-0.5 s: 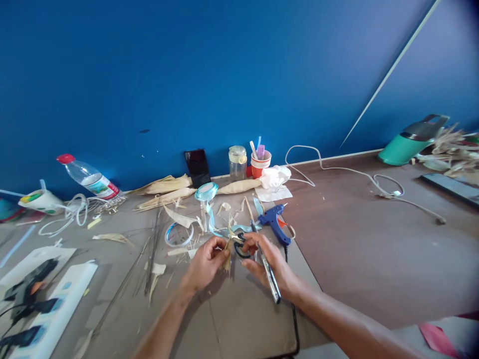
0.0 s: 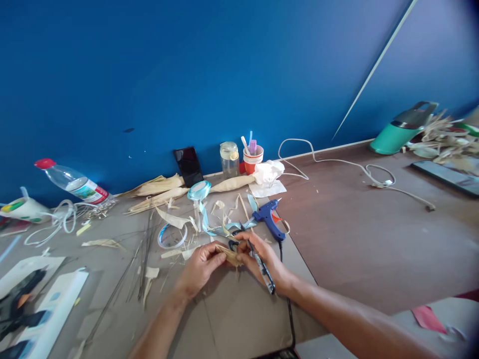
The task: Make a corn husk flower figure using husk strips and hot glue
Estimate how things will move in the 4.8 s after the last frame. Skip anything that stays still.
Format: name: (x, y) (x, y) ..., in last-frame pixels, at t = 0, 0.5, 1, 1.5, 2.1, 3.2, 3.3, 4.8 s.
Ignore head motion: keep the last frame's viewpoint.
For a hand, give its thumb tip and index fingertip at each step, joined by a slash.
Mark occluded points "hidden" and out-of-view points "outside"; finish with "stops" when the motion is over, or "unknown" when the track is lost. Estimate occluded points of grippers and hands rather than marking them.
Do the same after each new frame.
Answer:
small corn husk piece: (229, 256) (224, 246) (218, 244) (214, 250) (213, 248) (197, 231) stops
black and clear pen: (262, 267) (261, 267) (249, 220) (240, 217) (226, 220) stops
black-handled scissors: (231, 236) (231, 236) (231, 236) (231, 236) (231, 238) (231, 260) (229, 263) (216, 258)
left hand: (229, 255)/(232, 259) (221, 244)/(222, 245) (213, 241)/(214, 242) (210, 240)/(209, 245) (208, 241)/(206, 245) (191, 231)/(188, 231) stops
right hand: (242, 257)/(237, 241) (245, 252)/(239, 238) (247, 218)/(242, 207) (244, 210)/(232, 209) (236, 246)/(234, 241) (223, 272)/(225, 258) (220, 274)/(224, 262) (211, 263)/(212, 256)

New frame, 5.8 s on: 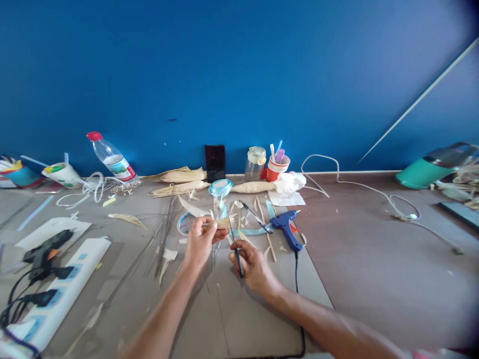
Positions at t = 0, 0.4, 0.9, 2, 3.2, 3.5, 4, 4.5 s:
small corn husk piece: (222, 223) (229, 231) (237, 242) (236, 238) (219, 229) stops
black-handled scissors: (236, 251) (248, 238) (251, 230) (252, 230) (237, 255) stops
left hand: (219, 222)/(213, 222) (223, 226)/(219, 223) (238, 241)/(236, 229) (237, 238)/(233, 241) (218, 231)/(218, 236) stops
right hand: (228, 254)/(232, 252) (242, 241)/(242, 234) (244, 240)/(248, 227) (243, 239)/(248, 227) (235, 264)/(233, 262) (233, 263)/(233, 262) stops

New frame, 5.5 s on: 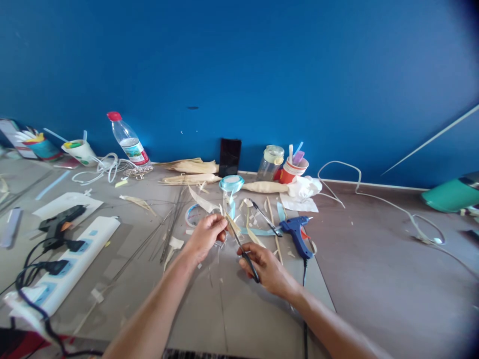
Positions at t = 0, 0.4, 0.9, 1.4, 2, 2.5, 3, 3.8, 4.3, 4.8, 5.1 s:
small corn husk piece: (230, 226) (229, 226) (229, 226) (223, 219) (244, 229) (253, 234) (250, 236) (249, 235) (246, 238) (233, 233) (231, 230)
black-handled scissors: (243, 251) (243, 251) (243, 252) (250, 247) (265, 231) (271, 225) (266, 227) (265, 227) (255, 235) (257, 238) (247, 247)
left hand: (230, 220)/(227, 226) (229, 221)/(226, 227) (229, 220)/(227, 227) (225, 216)/(220, 221) (246, 229)/(241, 231) (253, 243)/(252, 242) (253, 249)/(250, 248) (248, 238)/(242, 244) (250, 239)/(247, 246) (233, 221)/(233, 231) (229, 219)/(229, 227)
right hand: (237, 262)/(240, 258) (238, 262)/(239, 259) (238, 262)/(238, 258) (247, 250)/(244, 246) (252, 236)/(261, 226) (259, 233)/(266, 222) (256, 238)/(261, 224) (255, 234)/(259, 224) (244, 246)/(249, 230) (249, 247)/(249, 236) (242, 257)/(244, 240)

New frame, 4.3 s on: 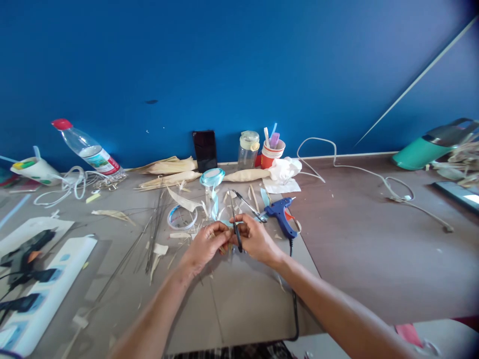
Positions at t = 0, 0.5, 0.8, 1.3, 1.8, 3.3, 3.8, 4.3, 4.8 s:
small corn husk piece: (228, 232) (215, 229) (213, 228) (220, 228) (223, 227) (207, 228) (210, 232) (209, 232) (207, 230)
black-handled scissors: (237, 227) (239, 231) (231, 241) (235, 226) (236, 225) (228, 248) stops
left hand: (232, 232)/(230, 239) (213, 218)/(215, 227) (208, 216)/(210, 225) (214, 218)/(214, 221) (221, 223)/(222, 227) (205, 218)/(203, 222) (211, 223)/(211, 226) (211, 223)/(210, 226) (210, 218)/(211, 225)
right hand: (227, 241)/(232, 223) (231, 242)/(232, 229) (227, 252)/(228, 234) (226, 238)/(232, 225) (229, 235)/(234, 221) (228, 258)/(226, 249) (227, 253)/(227, 246) stops

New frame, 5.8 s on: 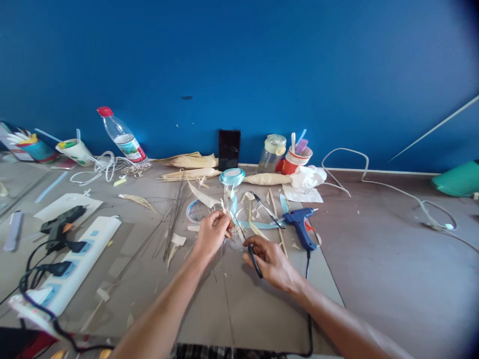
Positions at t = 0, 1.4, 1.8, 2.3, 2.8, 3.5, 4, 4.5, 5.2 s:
left hand: (232, 216)/(230, 226) (233, 221)/(232, 225) (235, 222)/(233, 227) (232, 225)/(231, 227) (233, 223)/(231, 226) (233, 222)/(230, 227) (233, 221)/(230, 227) (232, 221)/(230, 227) (233, 225)/(233, 230)

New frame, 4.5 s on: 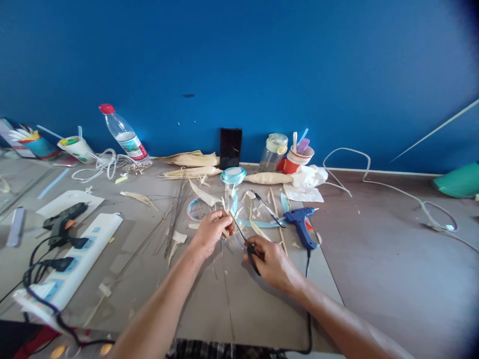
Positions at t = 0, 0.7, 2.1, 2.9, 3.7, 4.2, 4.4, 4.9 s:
small corn husk piece: (227, 227) (228, 231) (221, 222) (224, 218) (244, 228) (245, 234) (252, 237) (255, 242)
black-handled scissors: (247, 244) (248, 244) (255, 238) (251, 236) (263, 220) stops
left hand: (233, 219)/(231, 225) (234, 224)/(234, 229) (227, 207)/(224, 211) (229, 208)/(223, 211) (244, 228)/(243, 230) (252, 236)/(250, 241) (256, 240)/(258, 242) (245, 232)/(249, 223)
right hand: (247, 255)/(246, 251) (246, 255)/(244, 250) (259, 249)/(256, 220) (258, 250)/(245, 236) (253, 243)/(250, 235) (259, 242)/(259, 248) (265, 245)/(267, 251) (270, 247)/(278, 252)

